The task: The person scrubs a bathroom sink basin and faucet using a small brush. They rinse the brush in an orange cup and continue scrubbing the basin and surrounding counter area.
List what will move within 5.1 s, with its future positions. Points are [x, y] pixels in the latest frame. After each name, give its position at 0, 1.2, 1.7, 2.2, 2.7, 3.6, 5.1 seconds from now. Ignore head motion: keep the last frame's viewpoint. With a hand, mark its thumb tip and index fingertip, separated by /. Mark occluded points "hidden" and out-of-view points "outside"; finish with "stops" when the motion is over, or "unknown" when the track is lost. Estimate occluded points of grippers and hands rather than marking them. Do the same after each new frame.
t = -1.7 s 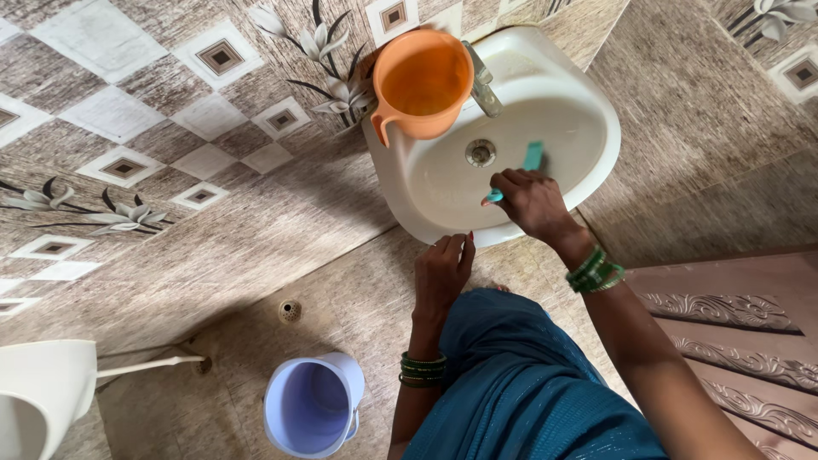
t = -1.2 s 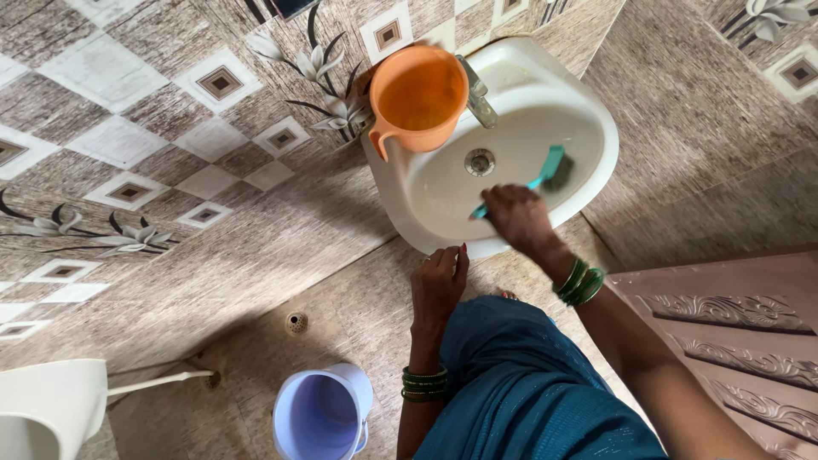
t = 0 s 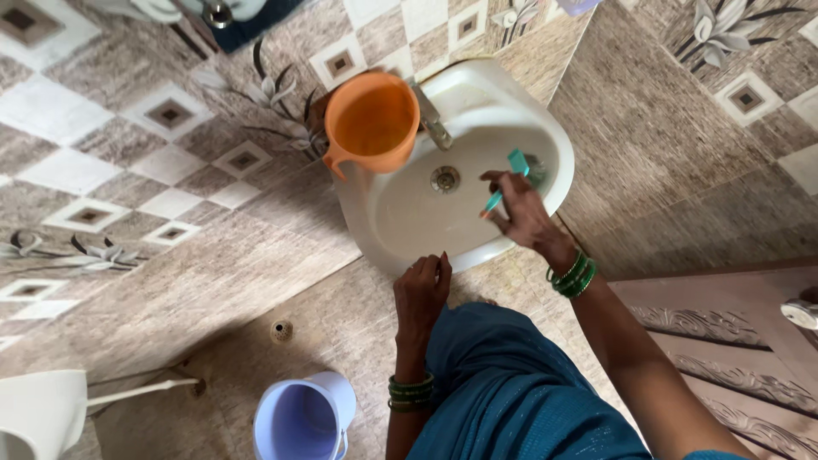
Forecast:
teal scrubbing brush: [510, 180] [517, 135] [508, 137] [506, 141] [507, 126] [500, 119] [481, 137]
left hand: [444, 258]/[438, 272] [474, 234]/[469, 249] [477, 229]/[473, 245] [480, 229]/[475, 245] [485, 225]/[480, 241] [481, 227]/[477, 241] [480, 230]/[476, 245]
right hand: [481, 213]/[488, 183] [516, 136]/[519, 147] [501, 144]/[511, 151] [504, 161]/[506, 153] [514, 143]/[508, 134] [505, 128]/[502, 117] [514, 139]/[506, 133]

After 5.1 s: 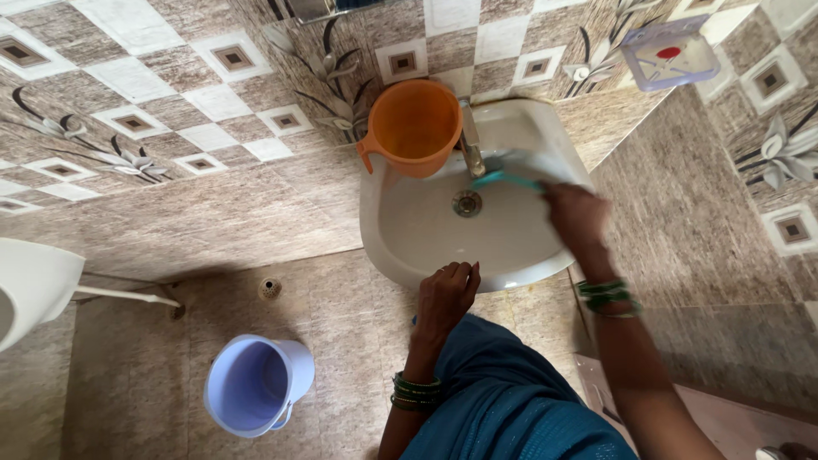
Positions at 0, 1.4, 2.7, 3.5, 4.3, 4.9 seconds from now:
teal scrubbing brush: [514, 179] [469, 185] [532, 188] [562, 187] [545, 169] [551, 175]
right hand: [545, 193]/[540, 184] [500, 200]/[498, 192] [562, 201]/[563, 199] [601, 214]/[598, 204] [590, 188]/[585, 185] [592, 192]/[588, 189]

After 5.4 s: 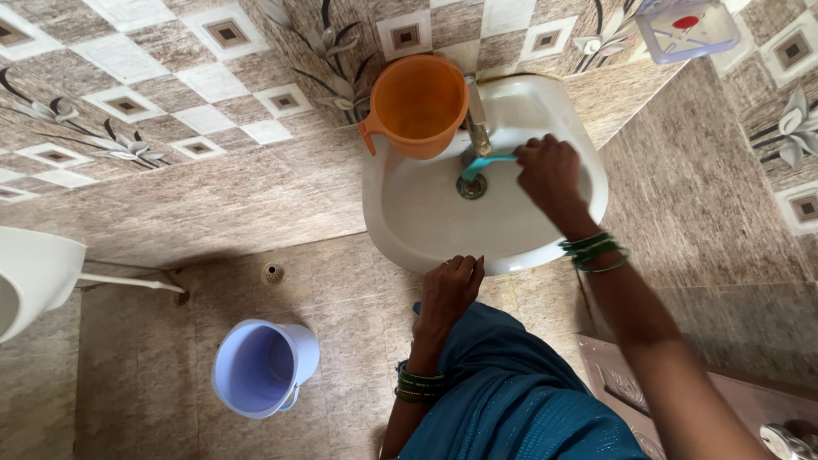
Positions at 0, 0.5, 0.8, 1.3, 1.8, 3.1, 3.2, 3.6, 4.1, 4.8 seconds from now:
teal scrubbing brush: [493, 158] [517, 141] [522, 146] [511, 158] [521, 162] [583, 276] [599, 261] [587, 150] [625, 222] [612, 248]
left hand: [481, 262]/[470, 274] [493, 262]/[482, 273] [501, 265]/[489, 275] [489, 271]/[477, 277] [467, 266]/[457, 270] [492, 278]/[482, 278] [503, 276]/[492, 275] [538, 276]/[520, 279] [548, 270]/[531, 275] [547, 270]/[531, 276]
right hand: [528, 165]/[520, 161] [559, 150]/[554, 150] [561, 154]/[558, 154] [542, 170]/[538, 164] [556, 181]/[550, 166] [578, 322]/[597, 316] [595, 302]/[613, 292] [600, 188]/[608, 172] [639, 265]/[644, 249] [620, 296]/[633, 280]

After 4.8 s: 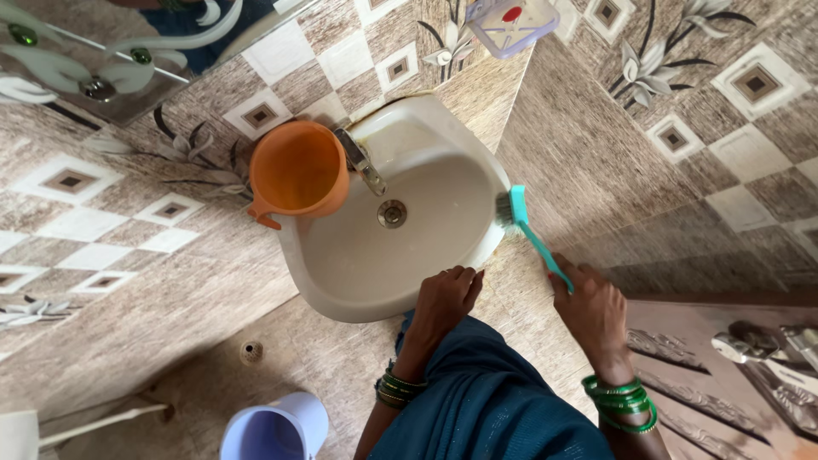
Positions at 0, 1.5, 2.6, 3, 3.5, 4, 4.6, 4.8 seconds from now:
teal scrubbing brush: [530, 234] [499, 284] [514, 238] [484, 277] [516, 229] [493, 238] [510, 266] [494, 206]
left hand: [481, 275]/[470, 286] [434, 331]/[428, 330] [429, 338]/[421, 340] [430, 340]/[421, 344] [437, 346]/[429, 347] [425, 332]/[418, 333] [429, 323]/[420, 328] [433, 317]/[425, 319]
right hand: [553, 275]/[558, 256] [502, 336]/[514, 317] [515, 280]/[522, 268] [483, 325]/[497, 306] [515, 265]/[526, 254] [492, 286]/[506, 265] [507, 309]/[521, 292] [495, 253]/[508, 235]

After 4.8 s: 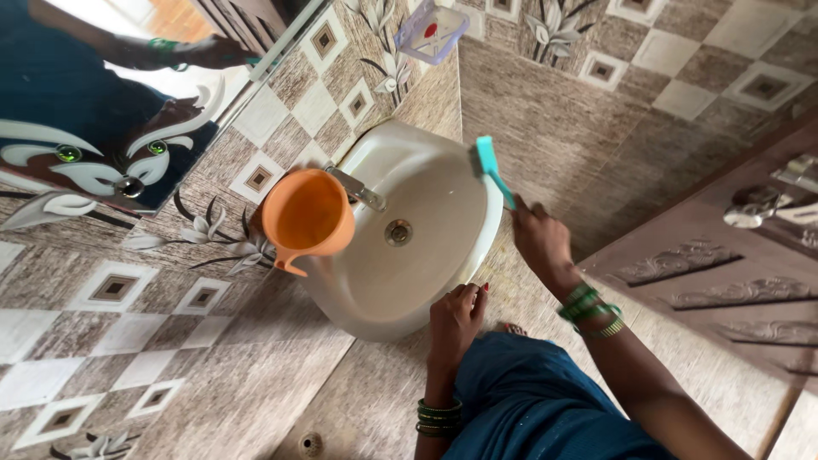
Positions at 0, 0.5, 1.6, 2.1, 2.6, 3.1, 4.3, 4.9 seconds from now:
teal scrubbing brush: [495, 176] [519, 188] [467, 137] [530, 178] [528, 179] [455, 127] [421, 129] [413, 119]
left hand: [484, 291]/[477, 297] [479, 265]/[474, 273] [505, 250]/[497, 265] [526, 248]/[518, 262] [525, 253]/[516, 268] [510, 262]/[503, 278] [503, 252]/[498, 269] [491, 264]/[487, 278]
right hand: [513, 216]/[517, 196] [544, 225]/[546, 204] [497, 164]/[494, 148] [559, 210]/[557, 192] [558, 212]/[557, 193] [478, 142]/[474, 131] [448, 151]/[450, 141] [438, 125]/[439, 121]

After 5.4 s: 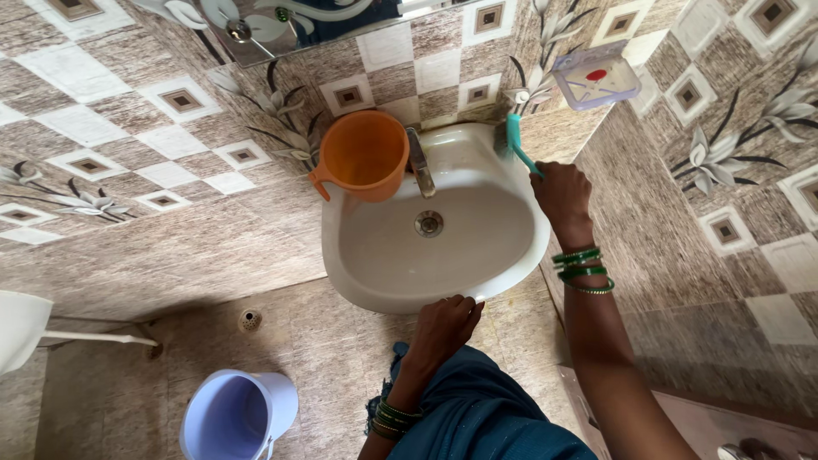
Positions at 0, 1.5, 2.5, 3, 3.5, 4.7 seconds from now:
teal scrubbing brush: [518, 149] [510, 146] [515, 156] [551, 211] [551, 208] [510, 286]
left hand: [480, 307]/[465, 319] [475, 313]/[461, 325] [482, 323]/[467, 333] [490, 323]/[475, 332] [508, 326]/[491, 332] [475, 312]/[464, 317]
right hand: [532, 175]/[535, 172] [516, 177]/[524, 170] [523, 192]/[533, 181] [565, 253]/[569, 236] [556, 246]/[565, 230] [513, 336]/[525, 315]

